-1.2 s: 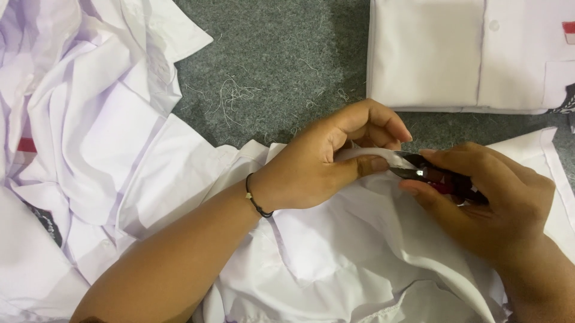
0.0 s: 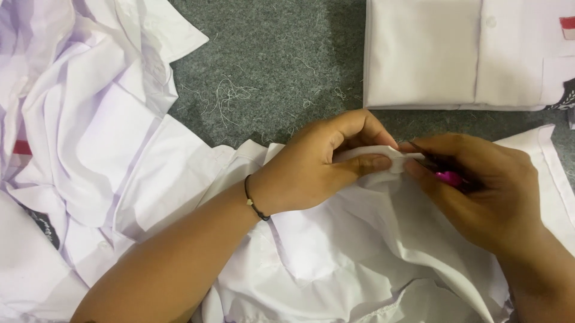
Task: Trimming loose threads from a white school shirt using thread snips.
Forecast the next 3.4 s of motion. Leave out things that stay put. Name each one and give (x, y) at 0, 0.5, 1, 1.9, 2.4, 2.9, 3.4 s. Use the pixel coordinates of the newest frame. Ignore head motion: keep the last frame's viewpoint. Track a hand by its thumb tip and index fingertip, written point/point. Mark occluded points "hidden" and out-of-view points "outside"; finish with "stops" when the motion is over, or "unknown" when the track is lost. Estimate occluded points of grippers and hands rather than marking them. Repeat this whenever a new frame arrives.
black and pink thread snips: (445, 173) (437, 171) (427, 172) (415, 177) (438, 174) (425, 173) (459, 162)
left hand: (390, 167)/(391, 151) (392, 162)/(391, 149) (391, 165)/(389, 153) (387, 173)/(380, 156) (383, 179)/(381, 158) (384, 176)/(379, 154) (388, 170)/(375, 162)
right hand: (413, 162)/(408, 149) (404, 161)/(414, 156) (425, 168)/(412, 158) (411, 171)/(401, 159) (414, 158)/(414, 159) (393, 167)/(396, 158) (433, 160)/(444, 127)

